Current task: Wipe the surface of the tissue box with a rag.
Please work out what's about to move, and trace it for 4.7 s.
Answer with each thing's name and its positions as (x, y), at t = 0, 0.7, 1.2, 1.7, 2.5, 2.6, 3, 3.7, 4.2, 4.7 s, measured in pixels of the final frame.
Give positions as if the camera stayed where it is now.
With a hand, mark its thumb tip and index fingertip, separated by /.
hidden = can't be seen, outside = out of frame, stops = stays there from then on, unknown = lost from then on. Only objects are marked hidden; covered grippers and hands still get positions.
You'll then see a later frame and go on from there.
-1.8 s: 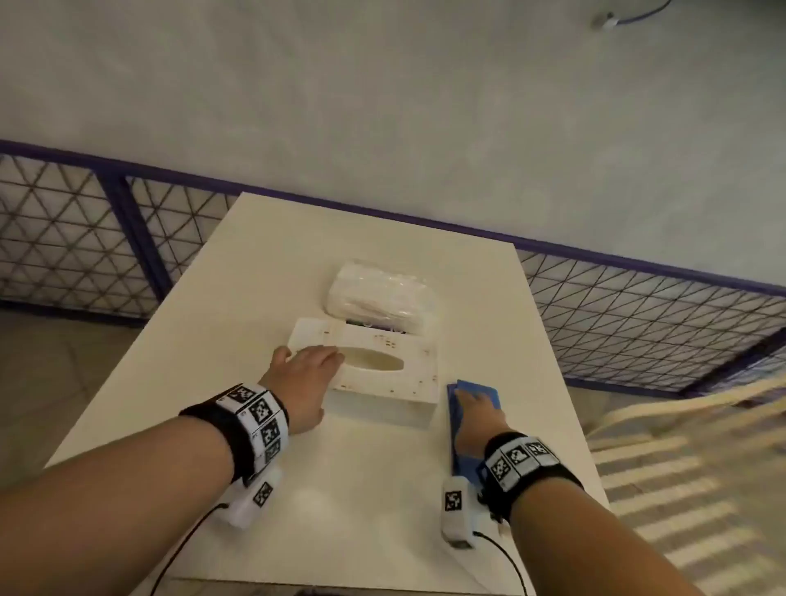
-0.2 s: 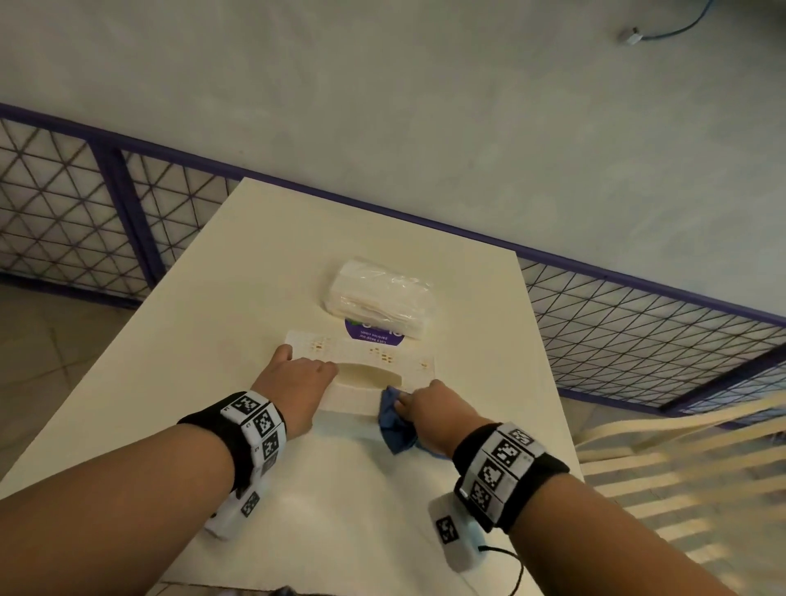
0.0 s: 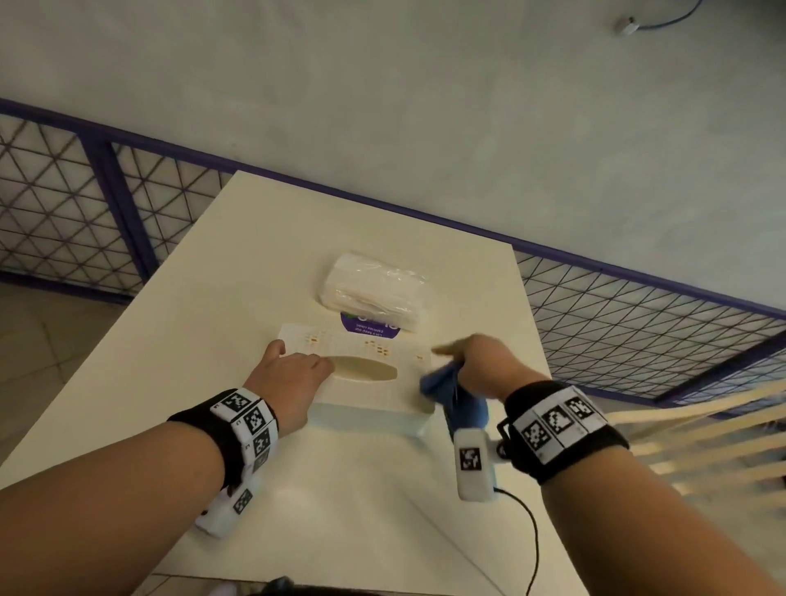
white tissue box cover: (356, 377) (347, 368) (349, 369) (356, 365) (343, 383) (338, 378) (331, 378) (343, 385) (335, 391) (333, 390)
blue rag: (452, 393) (393, 363) (397, 363) (339, 387) (421, 373) (387, 405) (358, 374) (395, 413) (391, 365) (349, 390)
left hand: (295, 401)/(330, 364) (316, 396)/(337, 367) (320, 389)/(335, 374) (322, 402)/(329, 363) (388, 429)/(360, 399) (394, 452)/(360, 419) (392, 456)/(363, 418) (387, 472)/(367, 427) (343, 448)/(326, 407) (332, 452)/(323, 404)
right hand: (465, 368)/(436, 356) (396, 392)/(401, 367) (407, 384)/(405, 357) (348, 396)/(346, 388) (433, 384)/(420, 358) (397, 411)/(382, 389) (375, 385)/(363, 362) (406, 423)/(403, 408) (406, 369)/(389, 344) (359, 412)/(339, 393)

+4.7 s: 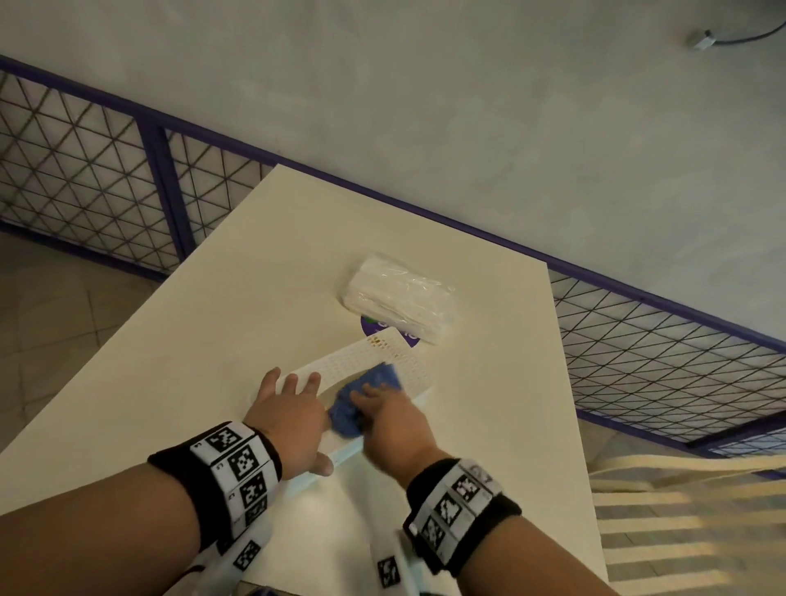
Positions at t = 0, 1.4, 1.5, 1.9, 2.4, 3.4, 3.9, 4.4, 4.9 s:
white tissue box cover: (344, 396) (338, 405) (338, 405) (332, 410) (330, 410) (325, 406) (326, 405) stops
blue rag: (360, 398) (344, 363) (351, 367) (330, 365) (328, 366) (376, 410) (395, 412) (269, 417) (379, 355)
left hand: (334, 460)/(332, 409) (314, 466)/(304, 360) (313, 465)/(305, 360) (315, 463)/(306, 359) (317, 462)/(301, 355) (273, 463)/(258, 355) stops
right hand: (367, 422)/(349, 400) (349, 386)/(333, 355) (364, 388)/(345, 360) (341, 386)/(327, 364) (333, 386)/(330, 374) (392, 424)/(371, 420) (403, 426)/(386, 416) (289, 431)/(276, 422) (395, 349)/(374, 342)

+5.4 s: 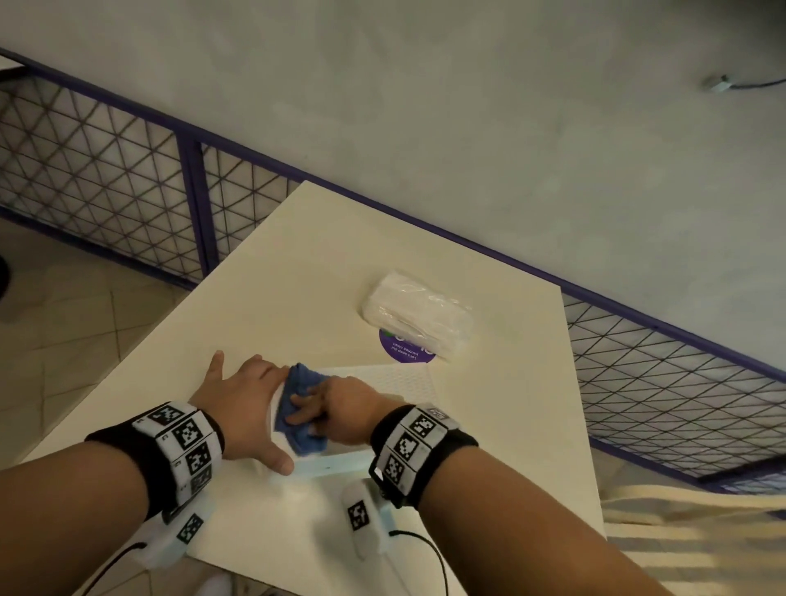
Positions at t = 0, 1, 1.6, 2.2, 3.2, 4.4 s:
white tissue box cover: (354, 412) (355, 417) (376, 425) (386, 396) (393, 354) (377, 353)
blue rag: (301, 408) (429, 411) (486, 415) (416, 362) (379, 425) (461, 304)
left hand: (299, 465)/(291, 369) (300, 468)/(288, 367) (363, 408)/(376, 402) (371, 367)/(390, 369) (366, 355)/(379, 349) (381, 424)/(397, 307)
right hand: (310, 421)/(300, 410) (437, 428)/(423, 411) (498, 416)/(494, 396) (411, 383)/(414, 339) (377, 456)/(372, 397) (440, 309)/(455, 298)

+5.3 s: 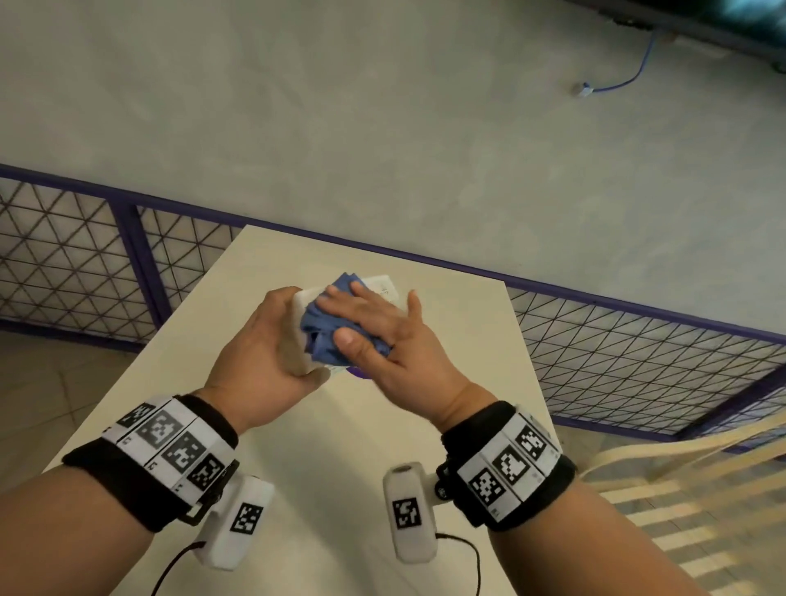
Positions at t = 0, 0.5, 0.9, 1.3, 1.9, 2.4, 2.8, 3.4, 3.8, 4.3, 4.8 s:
white tissue box cover: (344, 322) (330, 326) (325, 331) (321, 341) (362, 354) (358, 354) (346, 350) (346, 363) (343, 360) (329, 351) (347, 336)
blue rag: (338, 322) (369, 314) (361, 319) (379, 316) (327, 350) (419, 292) (420, 313) (423, 323) (431, 331) (400, 320) (347, 318)
left hand: (327, 369)/(308, 299) (327, 372)/(303, 298) (320, 385)/(301, 308) (300, 390)/(287, 303) (322, 397)/(322, 330) (321, 399)/(310, 328) (308, 404)/(293, 330) (299, 421)/(288, 342) (291, 422)/(281, 339) (300, 410)/(286, 327) (325, 382)/(309, 311)
right hand: (344, 327)/(324, 293) (373, 318)/(361, 284) (369, 323)/(356, 291) (351, 367)/(367, 265) (342, 370)/(354, 310) (442, 265)/(422, 279) (424, 326)/(428, 295) (435, 328)/(429, 316) (443, 335)/(438, 311) (406, 330)/(399, 303) (363, 339)/(347, 305)

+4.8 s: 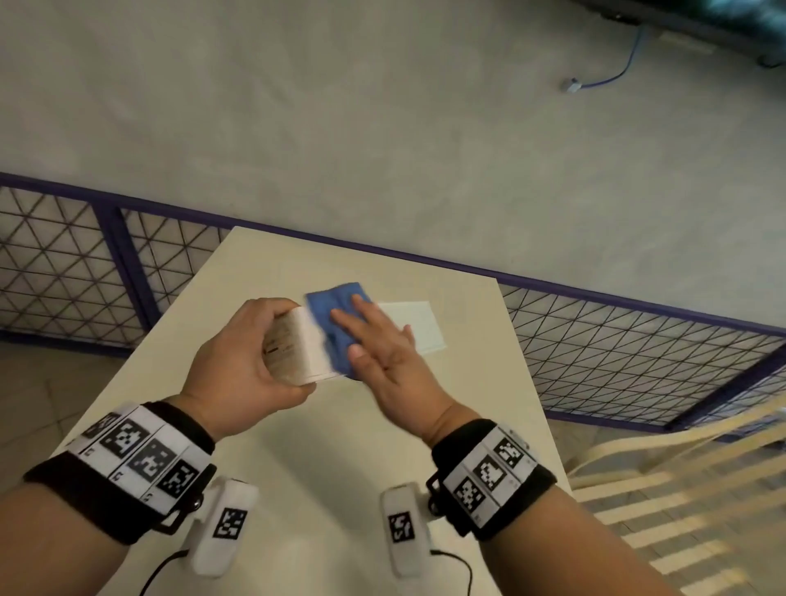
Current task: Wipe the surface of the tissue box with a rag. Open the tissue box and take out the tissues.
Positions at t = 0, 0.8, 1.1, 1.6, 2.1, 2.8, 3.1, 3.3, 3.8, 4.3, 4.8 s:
white tissue box cover: (338, 340) (329, 350) (326, 363) (256, 355) (347, 344) (352, 332) (330, 329) (321, 332) (331, 344) (277, 407) (300, 413)
blue rag: (338, 322) (401, 331) (429, 348) (357, 322) (383, 315) (344, 304) (364, 298) (346, 301) (410, 334) (449, 476) (451, 493)
white tissue box base plate: hidden (334, 391) (321, 406) (328, 403) (335, 401) hidden hidden hidden hidden hidden hidden
left hand: (316, 388)/(298, 316) (292, 402)/(278, 322) (250, 417)/(251, 334) (356, 369)/(351, 299) (352, 375)/(337, 301) (338, 368)/(325, 300) (333, 365)/(322, 296) (327, 371)/(307, 302) (317, 388)/(305, 314) (316, 472)/(353, 409) (335, 486)/(370, 441)
right hand: (354, 344)/(337, 308) (376, 385)/(396, 307) (413, 397)/(416, 321) (359, 356)/(351, 296) (394, 306)/(383, 291) (334, 322)/(331, 285) (350, 307)/(350, 277) (349, 312)/(340, 280) (418, 330)/(408, 305) (454, 460)/(438, 453) (447, 507)/(439, 482)

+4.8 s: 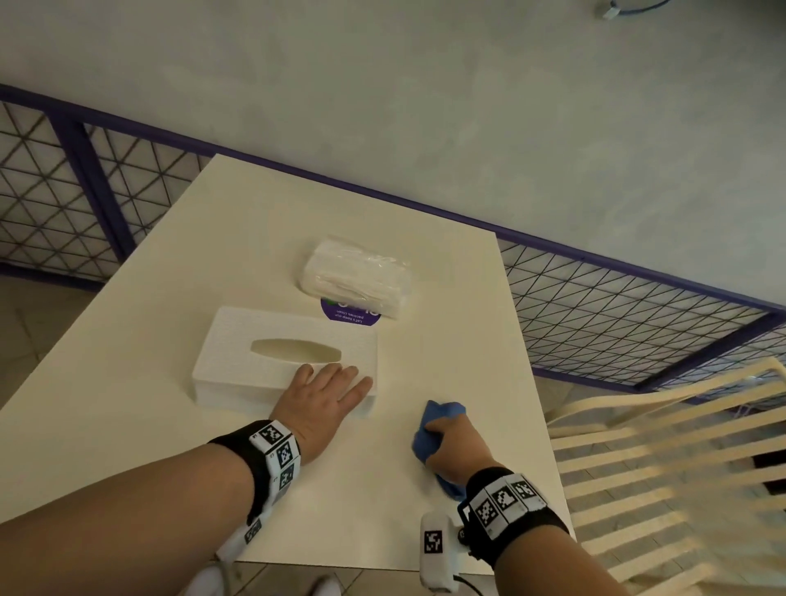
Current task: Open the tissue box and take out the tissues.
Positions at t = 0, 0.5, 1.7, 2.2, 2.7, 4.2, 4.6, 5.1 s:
white tissue box cover: (287, 358) (283, 358) (288, 337) (228, 302) hidden (126, 400) stops
blue rag: (436, 440) hidden hidden hidden (439, 420) stops
plastic-wrapped tissue pack: (356, 276) (356, 276) (356, 276) (356, 276) (356, 276) (370, 260) (334, 387) (292, 480)
left hand: (321, 429)/(359, 388) (254, 486)/(270, 463) (285, 420)/(301, 407) (131, 481)/(113, 484) unknown
right hand: (431, 453)/(425, 430) (302, 392)/(315, 305) (324, 379)/(294, 293) (247, 355)/(239, 245) unknown

